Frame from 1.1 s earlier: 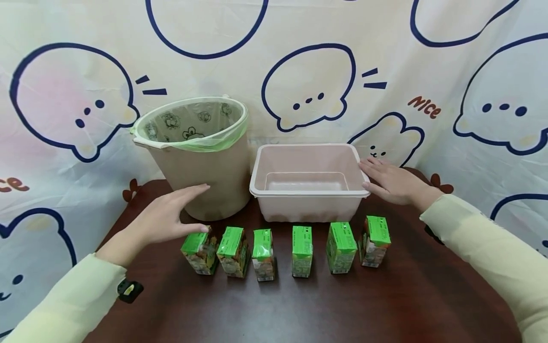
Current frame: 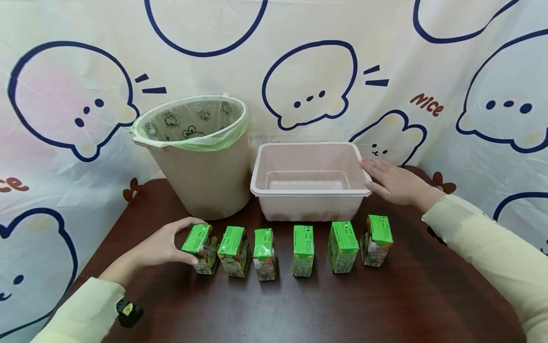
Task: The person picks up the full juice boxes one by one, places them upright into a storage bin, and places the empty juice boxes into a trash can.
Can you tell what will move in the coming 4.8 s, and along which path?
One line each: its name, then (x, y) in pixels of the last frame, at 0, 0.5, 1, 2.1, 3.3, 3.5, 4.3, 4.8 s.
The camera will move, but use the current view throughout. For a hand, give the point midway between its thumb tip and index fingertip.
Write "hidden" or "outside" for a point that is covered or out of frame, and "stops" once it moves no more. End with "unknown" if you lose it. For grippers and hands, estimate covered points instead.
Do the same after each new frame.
green juice box: (201, 250) (202, 249) (199, 244) (228, 189) (325, 156) (331, 161) (340, 172) (337, 177)
left hand: (198, 241) (198, 240) (195, 233) (225, 175) (328, 141) (333, 146) (344, 168) (338, 177)

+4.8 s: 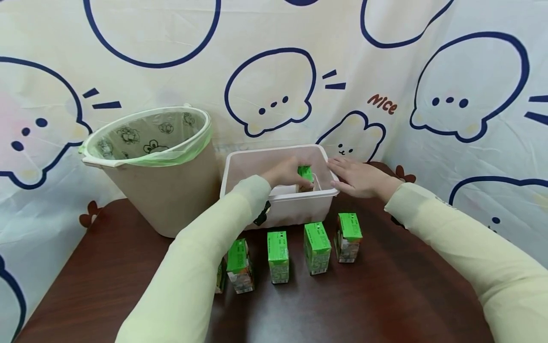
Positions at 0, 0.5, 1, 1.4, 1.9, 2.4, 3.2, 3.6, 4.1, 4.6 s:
left hand: (307, 179) (307, 181) (307, 180) (306, 178) (306, 174) (297, 162) (248, 176) (219, 205) (201, 246) (202, 257)

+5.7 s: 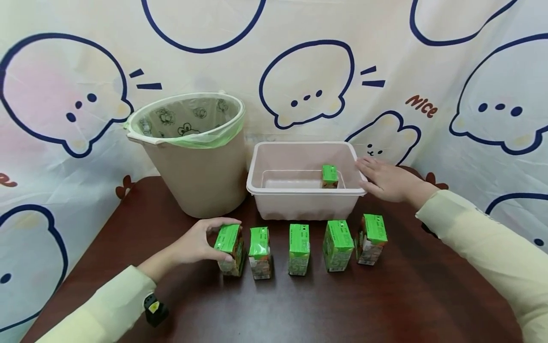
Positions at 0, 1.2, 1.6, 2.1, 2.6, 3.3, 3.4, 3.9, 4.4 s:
green juice box: (230, 251) (238, 192) (269, 166) (300, 156) (309, 157) (309, 167) (309, 169) (312, 172) (315, 175)
left hand: (232, 241) (236, 179) (268, 150) (302, 142) (314, 144) (315, 156) (316, 156) (317, 167) (318, 170)

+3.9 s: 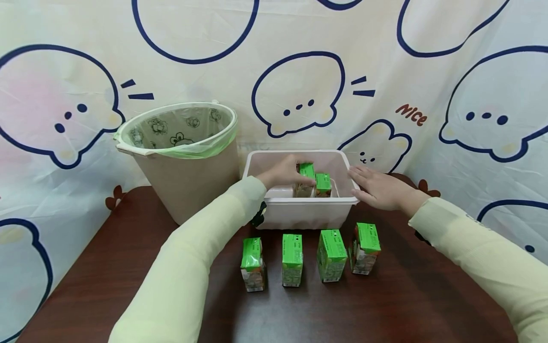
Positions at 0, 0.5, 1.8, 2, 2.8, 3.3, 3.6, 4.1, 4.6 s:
left hand: (310, 174) (311, 178) (309, 186) (309, 183) (298, 174) (283, 178) (275, 186) (260, 215) (251, 243)

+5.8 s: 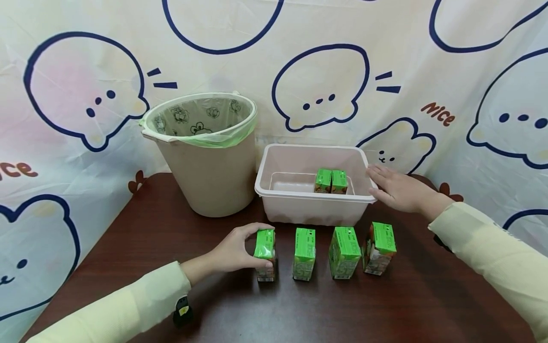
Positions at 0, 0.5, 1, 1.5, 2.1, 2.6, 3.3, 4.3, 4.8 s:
green juice box: (265, 254) (266, 252) (267, 237) (272, 207) (293, 159) (301, 156) (301, 169) (303, 179) (306, 181)
left hand: (268, 247) (267, 243) (269, 221) (275, 188) (294, 137) (305, 137) (304, 154) (306, 176) (309, 184)

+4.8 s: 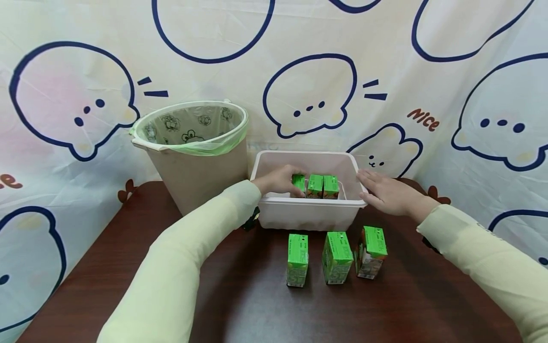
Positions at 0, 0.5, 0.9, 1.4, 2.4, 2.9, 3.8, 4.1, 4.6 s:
left hand: (301, 189) (301, 187) (300, 184) (300, 181) (285, 166) (247, 163) (159, 134) (155, 136) (153, 138)
right hand: (352, 185) (352, 185) (352, 185) (352, 185) (352, 184) (352, 184) (362, 186) (369, 192) (380, 213)

